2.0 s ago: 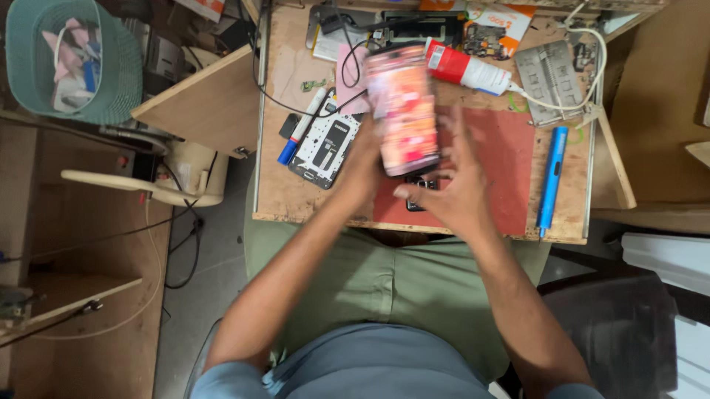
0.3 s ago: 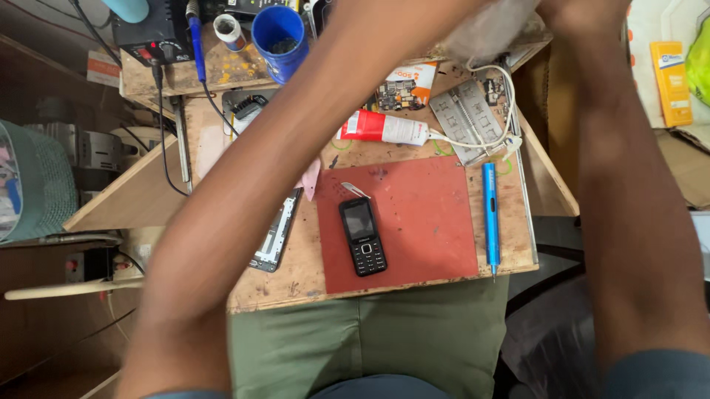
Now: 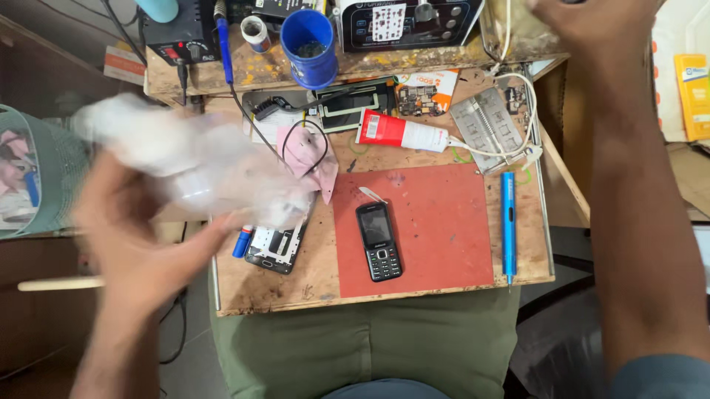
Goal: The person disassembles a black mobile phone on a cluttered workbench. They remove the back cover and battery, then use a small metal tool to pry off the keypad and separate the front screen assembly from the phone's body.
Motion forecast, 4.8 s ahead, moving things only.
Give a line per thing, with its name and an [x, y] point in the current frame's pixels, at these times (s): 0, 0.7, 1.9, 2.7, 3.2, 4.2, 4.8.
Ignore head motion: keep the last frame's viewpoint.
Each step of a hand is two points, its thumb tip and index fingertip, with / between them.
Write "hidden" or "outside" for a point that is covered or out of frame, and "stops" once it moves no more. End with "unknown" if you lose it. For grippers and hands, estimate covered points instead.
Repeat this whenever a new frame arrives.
black keypad mobile phone: [379, 242] [379, 242] [379, 242] [379, 242] [379, 220] [364, 235] [363, 233]
clear plastic spray bottle: [197, 161] [118, 152] [162, 140] stops
left hand: [230, 212]/[161, 130] [165, 173]/[73, 142] [182, 225]/[102, 217] [384, 276]/[359, 193] [392, 265]/[348, 193] [342, 221]/[371, 213] [341, 219]/[365, 211]
right hand: [570, 7]/outside [511, 160]/[543, 124] [454, 200]/[464, 171] [417, 228]/[413, 220] [392, 244]/[398, 225] [380, 269]/[377, 228] [377, 273]/[365, 225]

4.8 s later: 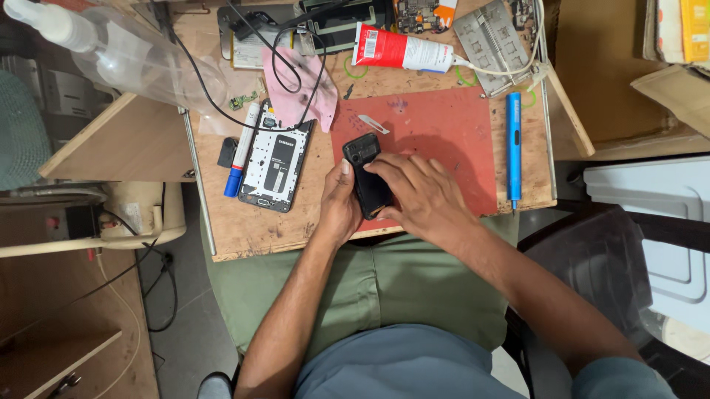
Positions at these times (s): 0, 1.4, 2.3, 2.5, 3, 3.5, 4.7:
flat black phone battery: [373, 188] [454, 151] stops
small metal blade: [374, 123] [374, 123] [379, 130] [384, 150] [367, 145] [358, 150] [357, 182]
left hand: [343, 163]/[368, 154] [332, 166]/[367, 148] [330, 171]/[360, 142] [330, 172]/[356, 143] [331, 173]/[348, 143] [335, 174]/[350, 144] [324, 172]/[347, 136]
right hand: [385, 217]/[372, 165] [419, 168]/[420, 160] [386, 136]/[375, 124] [390, 147]/[379, 135] [377, 146]/[381, 140] [368, 154]/[373, 156] [355, 181]/[361, 176]

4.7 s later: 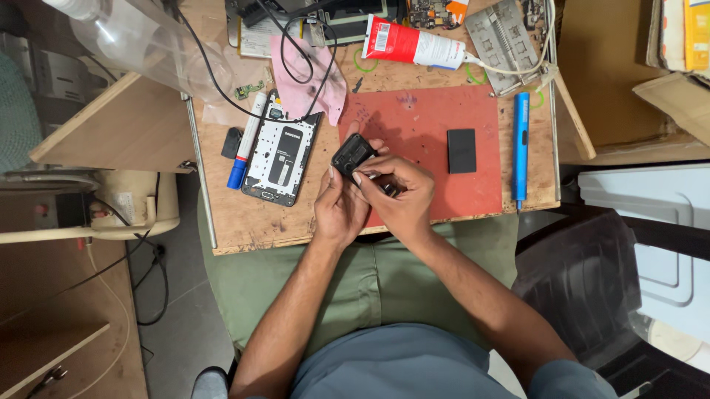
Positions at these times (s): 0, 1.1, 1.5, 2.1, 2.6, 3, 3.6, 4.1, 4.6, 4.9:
black keypad mobile phone: [362, 164] [370, 170] [365, 176] [365, 175] [363, 171] [366, 178] [374, 186] [370, 182] stops
small metal blade: [366, 176] [358, 188] [390, 166] [377, 150] [373, 155] [380, 158] [395, 154] [405, 182] [395, 182] [394, 182]
left hand: [331, 165]/[354, 129] [334, 175]/[347, 133] [329, 169]/[346, 129] [333, 170]/[358, 131] [334, 174]/[361, 135] [335, 173]/[362, 137] [333, 172]/[365, 141] [326, 173]/[359, 136] stops
right hand: [361, 176]/[367, 171] [356, 205]/[359, 202] [393, 167]/[398, 165] [381, 152]/[387, 152] [377, 157]/[382, 158] [383, 162]/[390, 162] [391, 154]/[395, 152] [407, 179]/[413, 176] [396, 186]/[403, 187] [394, 186]/[400, 189]

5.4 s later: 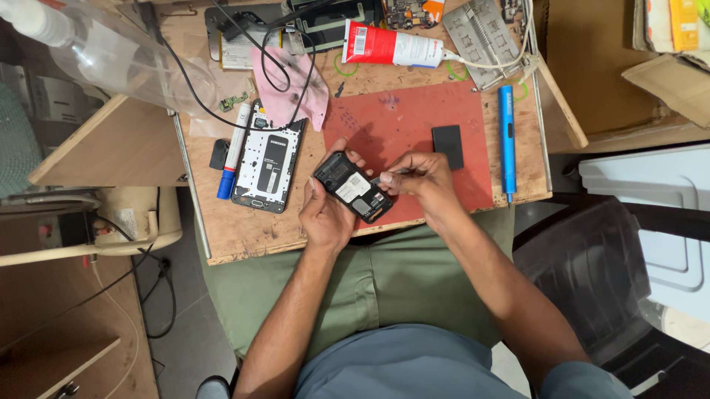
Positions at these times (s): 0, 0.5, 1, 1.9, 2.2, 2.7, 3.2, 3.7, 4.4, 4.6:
black keypad mobile phone: [353, 187] [350, 185] [348, 184] [361, 188] [359, 188] [357, 187] [362, 196] [362, 198] [346, 185] [345, 184]
small metal blade: [388, 176] [397, 191] [385, 194] [368, 154] [367, 154] [363, 155] [379, 154] [365, 164] [354, 183] [353, 184]
left hand: [309, 178]/[343, 142] [304, 178]/[334, 139] [304, 180]/[336, 140] [321, 180]/[356, 145] [321, 181]/[354, 146] [325, 183]/[358, 147] [328, 184]/[367, 146] [328, 181]/[368, 145] [308, 179]/[342, 136] [309, 182]/[342, 140]
right hand: [388, 175]/[390, 173] [397, 191]/[402, 190] [390, 195]/[394, 195] [375, 155]/[377, 146] [373, 156]/[376, 148] [367, 156]/[376, 161] [379, 148]/[377, 147] [374, 160]/[373, 157] [351, 186]/[358, 180] [350, 187]/[358, 182]

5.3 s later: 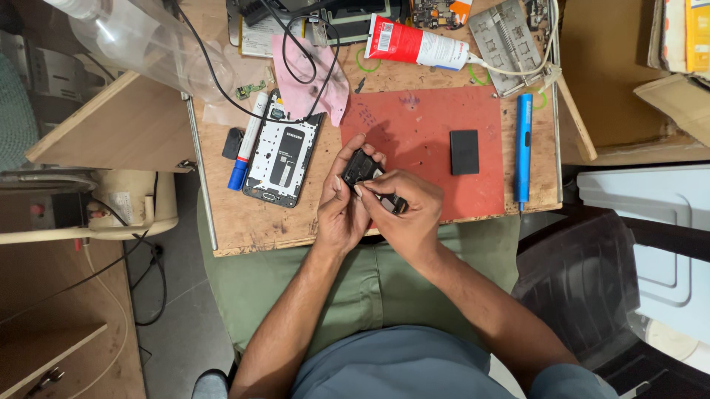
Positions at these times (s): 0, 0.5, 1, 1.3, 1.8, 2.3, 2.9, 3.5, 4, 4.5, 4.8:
black keypad mobile phone: [371, 178] [380, 176] [380, 175] [381, 174] [381, 175] [387, 176] [389, 186] [386, 181] [385, 178] [391, 187] [388, 182]
small metal blade: [362, 185] [367, 191] [382, 182] [380, 181] [377, 186] [377, 191] [425, 165] [419, 205] [416, 211] [441, 195] [420, 205]
left hand: [336, 182]/[362, 138] [354, 182]/[362, 146] [360, 186]/[358, 140] [359, 186]/[362, 139] [359, 188]/[361, 142] [369, 184]/[356, 143] [375, 181]/[360, 152] [361, 172]/[354, 140] [360, 171]/[353, 141] [366, 176]/[356, 149] [365, 173]/[358, 145]
right hand: [363, 187]/[373, 184] [368, 200]/[376, 200] [387, 185]/[395, 182] [384, 185]/[392, 178] [382, 187]/[390, 184] [379, 203]/[389, 208] [419, 174]/[427, 184] [423, 206]/[426, 199] [420, 212]/[424, 209] [439, 191]/[445, 191] [416, 208]/[414, 197]

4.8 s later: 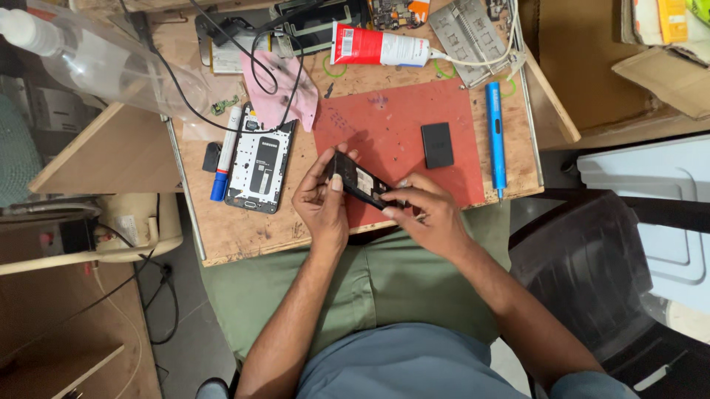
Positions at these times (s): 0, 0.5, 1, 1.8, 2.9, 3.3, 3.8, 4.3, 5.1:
black keypad mobile phone: [363, 183] [366, 181] [363, 188] [360, 193] [356, 196] [356, 196] [358, 197] stops
small metal blade: [397, 202] [400, 205] [403, 179] [357, 165] [366, 162] [364, 163] [366, 166] stops
left hand: [339, 176]/[331, 150] [365, 186]/[342, 142] [338, 185]/[350, 143] [324, 183]/[357, 148] [317, 184]/[356, 158] [318, 186]/[357, 158] [321, 189]/[363, 159] [326, 190]/[364, 167] [328, 194]/[365, 169]
right hand: [393, 206]/[390, 195] [387, 207]/[391, 204] [406, 175]/[409, 145] [375, 168]/[365, 164] [374, 161]/[374, 156] [370, 164]/[372, 158] [371, 166]/[375, 162] [373, 164]/[373, 162] [367, 167]/[365, 162]

